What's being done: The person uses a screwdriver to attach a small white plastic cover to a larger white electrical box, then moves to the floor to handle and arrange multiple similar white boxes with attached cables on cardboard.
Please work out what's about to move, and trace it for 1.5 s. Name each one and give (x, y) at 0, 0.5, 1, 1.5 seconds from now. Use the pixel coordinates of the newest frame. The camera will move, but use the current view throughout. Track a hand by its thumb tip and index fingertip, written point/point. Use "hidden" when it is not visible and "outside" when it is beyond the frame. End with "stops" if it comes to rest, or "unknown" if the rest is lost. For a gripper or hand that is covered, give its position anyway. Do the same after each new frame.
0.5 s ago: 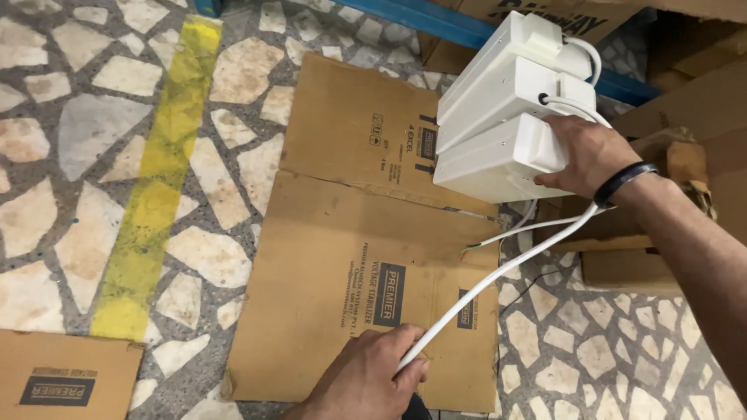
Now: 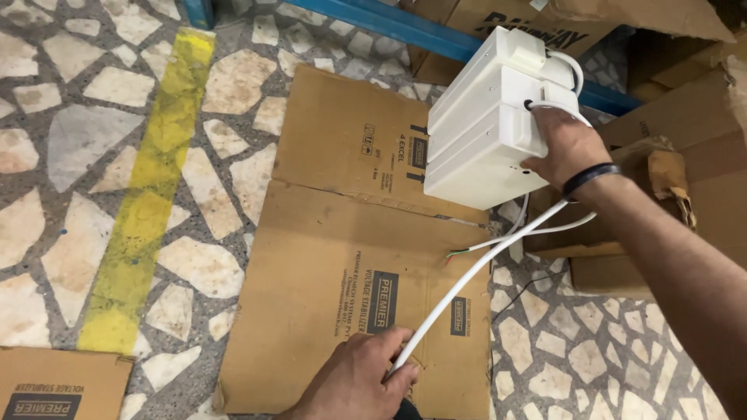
white electrical box with attached cable: (484, 161) (505, 168) (505, 168) hidden
left hand: (413, 371)/(410, 345) (420, 290)/(436, 274) (194, 218)/(205, 222) outside
right hand: (524, 165)/(535, 113) (539, 252)/(516, 237) (616, 173)/(631, 158) (442, 176)/(436, 169)

